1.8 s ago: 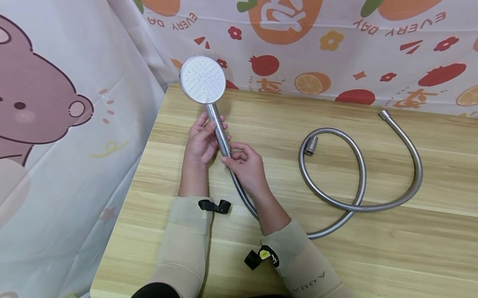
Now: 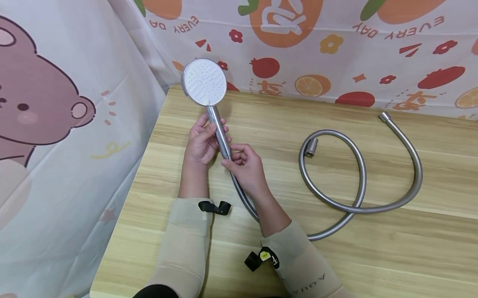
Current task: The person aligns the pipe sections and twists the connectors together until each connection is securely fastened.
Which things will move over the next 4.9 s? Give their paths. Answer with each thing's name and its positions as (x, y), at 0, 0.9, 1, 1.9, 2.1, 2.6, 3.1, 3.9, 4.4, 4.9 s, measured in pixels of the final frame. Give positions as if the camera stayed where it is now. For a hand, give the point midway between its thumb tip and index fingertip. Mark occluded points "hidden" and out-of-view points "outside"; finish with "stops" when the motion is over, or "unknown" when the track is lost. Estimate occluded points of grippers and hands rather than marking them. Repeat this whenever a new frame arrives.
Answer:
chrome handheld shower head: (209, 97) (207, 97) (207, 96) (209, 97) (209, 98) (212, 99) (212, 99) (214, 105) (217, 108) (218, 108)
left hand: (204, 116) (203, 115) (203, 115) (204, 115) (204, 116) (205, 116) (204, 114) (207, 119) (212, 121) (212, 122)

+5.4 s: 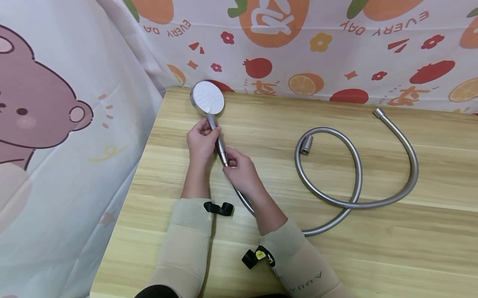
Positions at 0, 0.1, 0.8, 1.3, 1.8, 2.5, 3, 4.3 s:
left hand: (202, 122) (200, 121) (198, 122) (199, 123) (199, 120) (259, 122) (297, 137) (298, 144)
right hand: (210, 157) (208, 157) (214, 160) (227, 162) (274, 156) (353, 139) (378, 125) (383, 126)

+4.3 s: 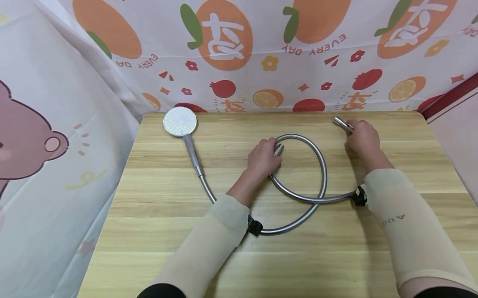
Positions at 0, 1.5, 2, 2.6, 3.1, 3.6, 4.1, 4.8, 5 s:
flexible metal shower hose: (319, 200) (309, 215) (307, 219) (301, 223) stops
small metal connector fitting: (279, 150) (261, 138) (259, 139) (259, 139) (260, 139) (260, 142) stops
left hand: (266, 151) (247, 136) (244, 136) (244, 135) (244, 135) (244, 138) stops
right hand: (339, 128) (293, 128) (279, 134) (267, 137) (268, 141) (264, 147) stops

